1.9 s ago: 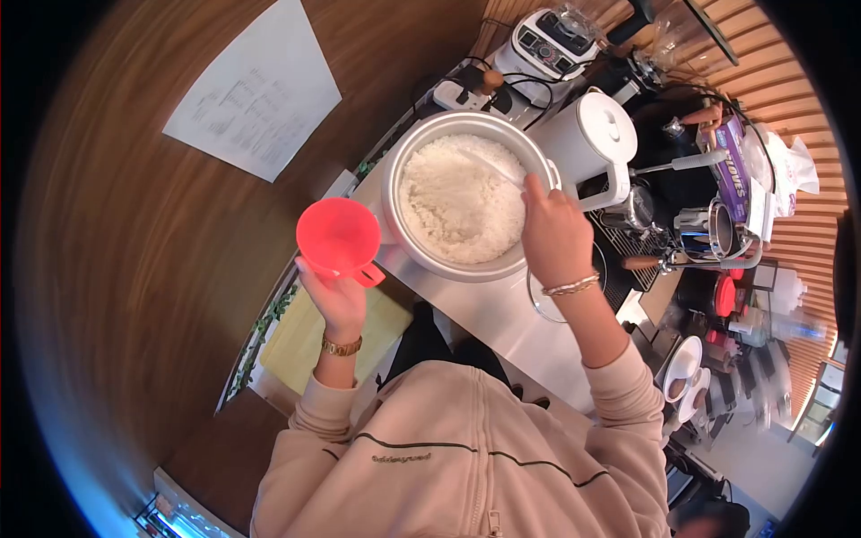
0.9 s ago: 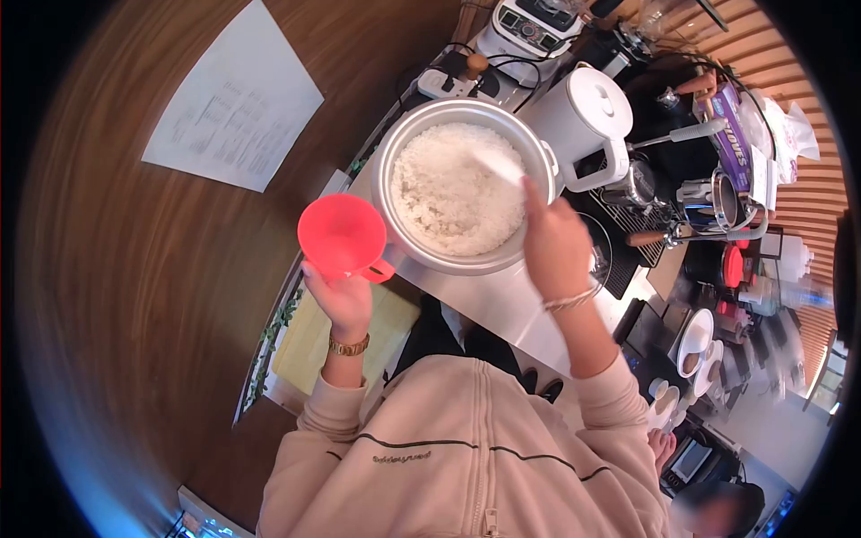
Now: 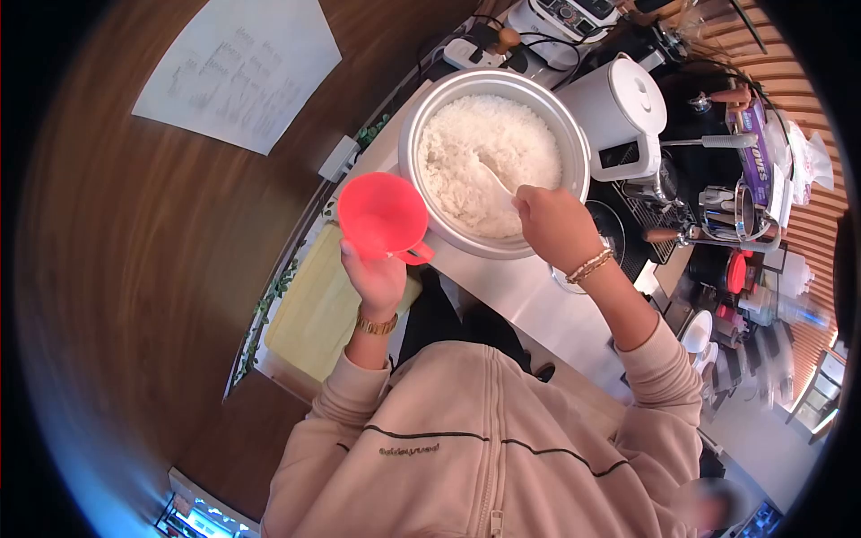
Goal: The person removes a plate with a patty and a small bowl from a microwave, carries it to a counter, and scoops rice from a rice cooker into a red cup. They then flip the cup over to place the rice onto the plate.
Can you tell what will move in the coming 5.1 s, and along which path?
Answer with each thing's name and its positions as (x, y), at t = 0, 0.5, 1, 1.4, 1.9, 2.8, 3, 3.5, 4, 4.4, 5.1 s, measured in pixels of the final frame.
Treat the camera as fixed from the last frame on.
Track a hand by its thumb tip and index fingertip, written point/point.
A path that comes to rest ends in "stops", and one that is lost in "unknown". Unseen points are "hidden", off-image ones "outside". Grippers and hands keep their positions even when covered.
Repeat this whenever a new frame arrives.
red plastic cup: (382, 215) (387, 215) (442, 165) (515, 159) (534, 145) (481, 132) (494, 132) (487, 137) (482, 154) (495, 201) (438, 186)
white rice paddle: (495, 182) (499, 185) (558, 175) (580, 165) (576, 165) (599, 168) (562, 183) (543, 183) (572, 185) (559, 184) (581, 131)
left hand: (335, 244)/(361, 199) (342, 238)/(360, 194) (447, 161)/(423, 138) (519, 147)/(503, 135) (516, 125)/(525, 122) (439, 108)/(470, 104) (461, 111)/(492, 114) (455, 117)/(465, 118) (434, 121)/(484, 130) (470, 136)/(514, 157) (376, 151)/(426, 148)
right hand: (523, 207)/(524, 211) (515, 194)/(517, 203) (587, 186)/(578, 212) (603, 200)/(598, 192) (596, 234)/(603, 184) (626, 221)/(617, 208) (613, 219)/(611, 204) (586, 241)/(592, 208) (616, 213)/(616, 210) (614, 178)/(616, 186) (621, 164)/(625, 163)

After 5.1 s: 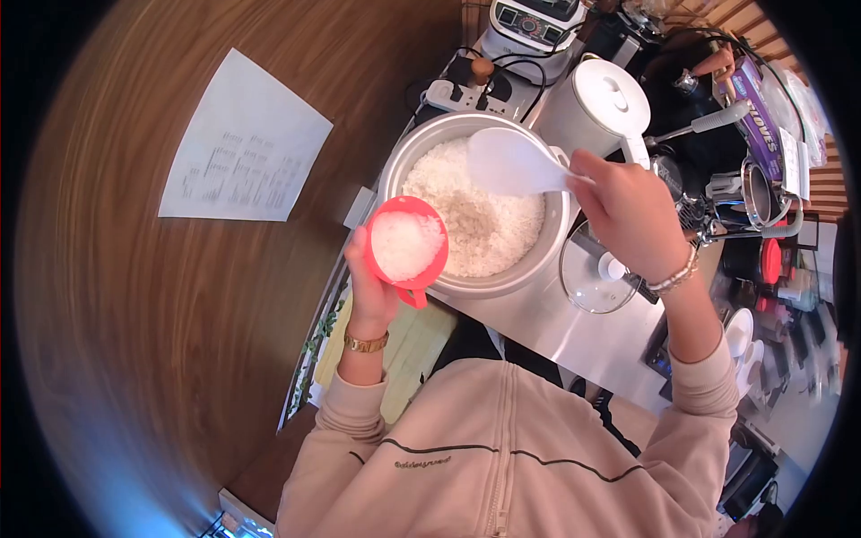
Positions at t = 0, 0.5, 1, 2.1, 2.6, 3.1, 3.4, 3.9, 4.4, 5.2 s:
red plastic cup: (406, 243) (360, 286) (403, 294) (380, 282) (375, 284) (419, 233) (470, 214) (466, 202) (467, 210) (453, 206)
white rice paddle: (522, 165) (463, 212) (477, 237) (482, 249) (471, 233) (505, 199) (519, 201) (510, 219) (555, 200) (474, 209)
left hand: (344, 226)/(395, 210) (305, 299)/(337, 256) (360, 322)/(377, 268) (343, 309)/(357, 265) (334, 308)/(350, 266) (394, 234)/(396, 209) (466, 211)/(443, 193) (459, 195)/(443, 181) (421, 180)/(471, 175) (405, 172)/(449, 168)
right hand: (570, 189)/(578, 186) (514, 221)/(515, 219) (520, 257)/(526, 259) (514, 244)/(526, 245) (502, 227)/(514, 227) (545, 213)/(553, 222) (552, 271)/(551, 216) (550, 311)/(545, 252) (584, 235)/(582, 252) (513, 214)/(525, 222)

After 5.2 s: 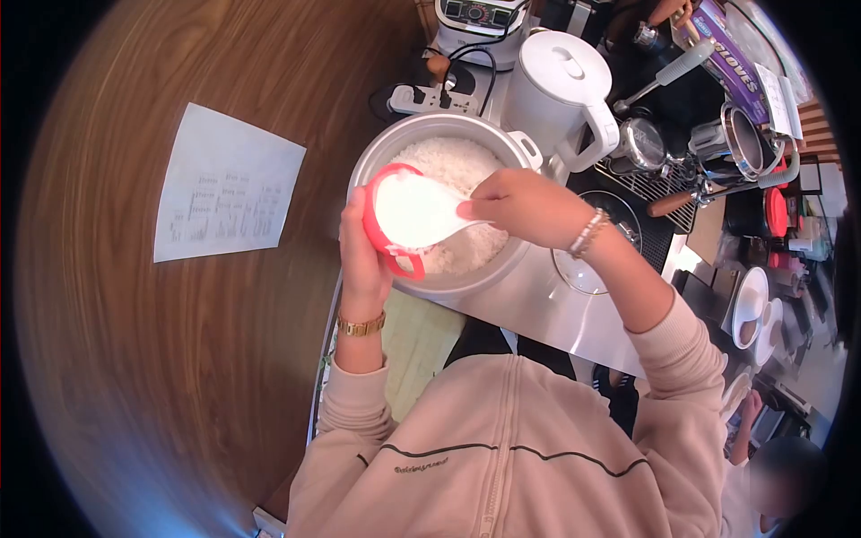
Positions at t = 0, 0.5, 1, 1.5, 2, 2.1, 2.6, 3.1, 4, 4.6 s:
red plastic cup: (405, 211) (382, 213) (383, 209) (394, 220) (396, 214) (389, 211) (384, 229) (381, 208) (329, 269) (345, 291)
white rice paddle: (426, 210) (452, 216) (449, 231) (440, 203) (411, 219) (408, 217) (412, 232) (468, 199) (456, 189) (432, 244)
left hand: (349, 188)/(398, 175) (334, 205)/(370, 185) (338, 205)/(364, 192) (333, 216)/(376, 181) (346, 212)/(367, 183) (340, 212)/(361, 183) (353, 240)/(349, 203) (322, 204)/(357, 172) (280, 258)/(319, 229) (306, 293)/(326, 267)
right hand: (464, 208)/(484, 214) (496, 231)/(519, 246) (496, 241)/(523, 257) (480, 217)/(497, 250) (442, 230)/(469, 261) (450, 226)/(474, 264) (442, 244)/(471, 290) (486, 221)/(515, 263) (498, 187)/(507, 178) (464, 248)/(469, 248)

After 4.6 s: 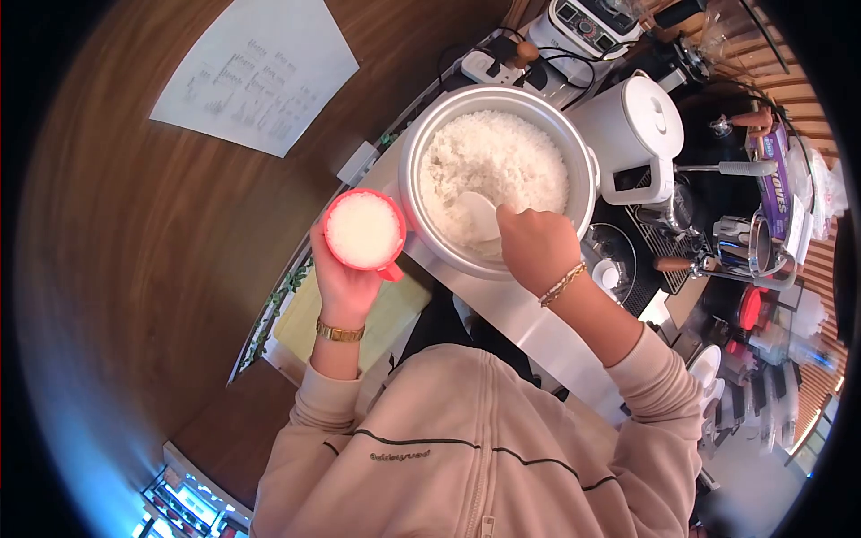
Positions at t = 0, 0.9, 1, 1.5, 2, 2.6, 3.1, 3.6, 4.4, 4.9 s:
red plastic cup: (365, 231) (355, 233) (352, 234) (443, 198) (501, 185) (504, 191) (508, 216) (463, 186) (503, 184) (490, 180)
white rice paddle: (482, 217) (482, 189) (492, 182) (556, 180) (535, 198) (587, 193) (523, 220) (527, 215) (558, 222) (530, 202)
left hand: (318, 219)/(351, 198) (311, 216)/(352, 195) (305, 219)/(343, 196) (388, 166)/(434, 152) (459, 151)/(495, 146) (462, 141)/(509, 144) (483, 163)/(514, 172) (422, 148)/(465, 141) (469, 140)/(501, 138) (459, 134)/(491, 135)
right hand: (513, 233)/(518, 234) (515, 198)/(521, 198) (527, 190)/(533, 191) (591, 204)/(599, 209) (553, 291)/(561, 225) (615, 246)/(610, 250) (555, 231)/(564, 244) (552, 244)/(562, 295) (553, 262)/(568, 294) (540, 235)/(545, 290)

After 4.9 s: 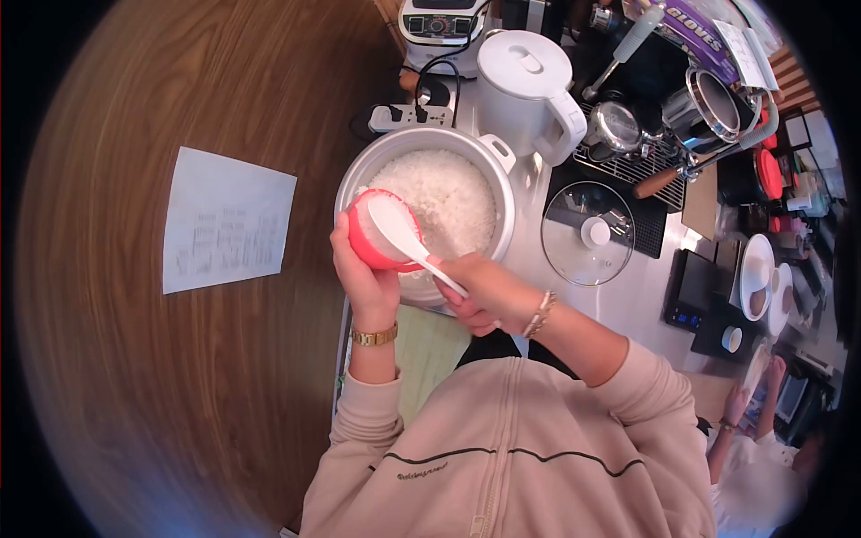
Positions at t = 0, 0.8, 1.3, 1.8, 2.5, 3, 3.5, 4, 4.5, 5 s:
red plastic cup: (383, 231) (326, 237) (322, 253) (300, 290) (315, 287) (359, 247) (390, 224) (372, 232) (384, 249) (345, 243)
white rice paddle: (405, 235) (394, 236) (397, 244) (394, 245) (397, 238) (410, 196) (399, 223) (464, 173) (398, 235) (429, 181)
left hand: (334, 217)/(369, 196) (283, 229)/(307, 208) (281, 252)/(305, 220) (262, 297)/(281, 260) (276, 293)/(297, 261) (307, 246)/(337, 219) (338, 215)/(367, 193) (327, 215)/(357, 197) (346, 215)/(373, 204) (308, 217)/(341, 198)
right hand: (430, 255)/(462, 296) (427, 244)/(432, 242) (431, 255)/(437, 253) (428, 256)/(434, 255) (429, 242)/(440, 241) (456, 213)/(466, 212) (462, 296)/(426, 235) (514, 219)/(508, 208) (419, 243)/(459, 256) (444, 188)/(494, 222)

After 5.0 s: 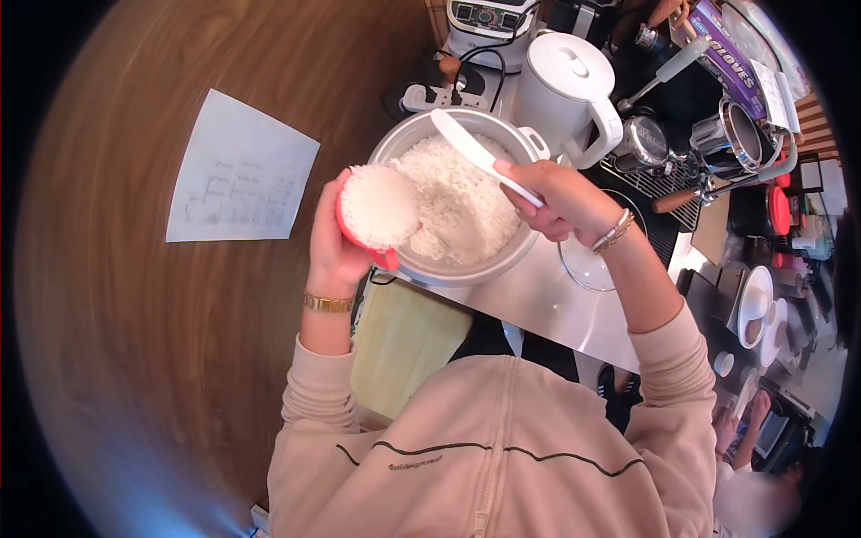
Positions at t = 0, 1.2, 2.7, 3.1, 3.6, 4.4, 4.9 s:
red plastic cup: (377, 208) (404, 194) (395, 176) (404, 180) (391, 180) (387, 182) (393, 187)
white rice paddle: (480, 156) (449, 174) (444, 205) (478, 179) (456, 219) (480, 195) (491, 195)
left hand: (342, 176)/(379, 162) (360, 162)/(383, 139) (358, 156)/(396, 136) (366, 152)/(400, 138) (343, 158)/(380, 136) (341, 162)/(376, 139) (347, 168)/(379, 149)
right hand: (494, 166)/(538, 207) (477, 193)/(490, 236) (474, 214)/(487, 241) (510, 196)/(516, 230) (476, 235)/(508, 281) (508, 208)/(518, 239) (521, 215)/(536, 241)

